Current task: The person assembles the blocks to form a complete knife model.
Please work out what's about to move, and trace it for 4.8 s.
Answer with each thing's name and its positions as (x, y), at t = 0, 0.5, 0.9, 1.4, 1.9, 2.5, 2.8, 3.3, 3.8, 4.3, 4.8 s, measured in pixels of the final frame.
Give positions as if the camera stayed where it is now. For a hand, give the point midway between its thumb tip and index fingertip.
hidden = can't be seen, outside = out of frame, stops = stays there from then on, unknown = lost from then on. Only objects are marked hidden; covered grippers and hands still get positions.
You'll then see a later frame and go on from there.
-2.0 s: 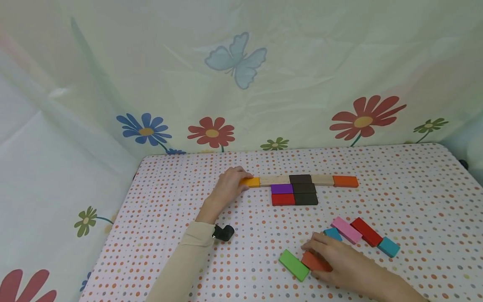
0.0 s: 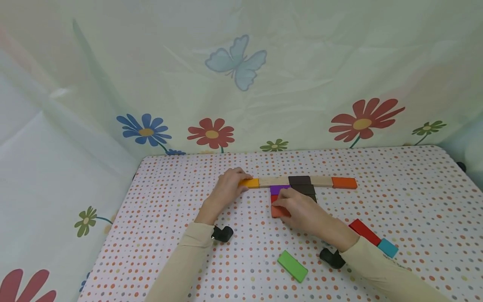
pink rectangular block: (345, 230) (345, 230) (345, 230) (345, 230) (344, 230) (320, 211) (308, 210) stops
left hand: (261, 183) (261, 183) (283, 191) (296, 202) stops
right hand: (288, 213) (289, 213) (300, 214) (339, 226) (344, 229) (326, 215) (315, 213) (314, 216) (313, 214) (339, 208) (369, 227)

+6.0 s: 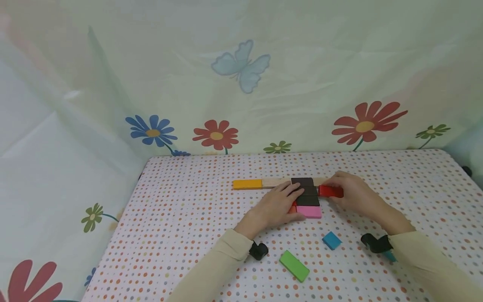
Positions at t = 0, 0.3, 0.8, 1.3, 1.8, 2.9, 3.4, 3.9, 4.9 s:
green rectangular block: (295, 266) (295, 266) (295, 266) (295, 266) (294, 266) (340, 206) (333, 202) stops
right hand: (337, 194) (336, 194) (335, 194) (319, 207) (294, 267) (344, 210) (337, 204) (337, 206) (385, 243)

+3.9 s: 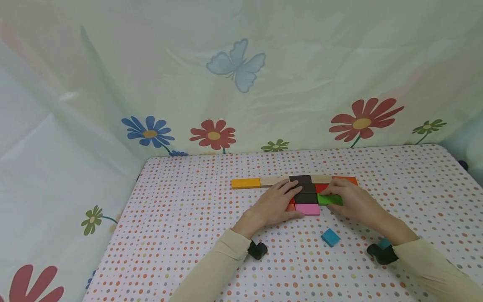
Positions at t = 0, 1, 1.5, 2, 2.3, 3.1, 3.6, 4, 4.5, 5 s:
light blue square block: (386, 244) (386, 244) (384, 227) (350, 192) (345, 191) stops
right hand: (336, 203) (383, 239) (388, 228) (357, 194) (353, 192) (353, 195) (342, 204) (340, 204) (334, 244) (336, 241)

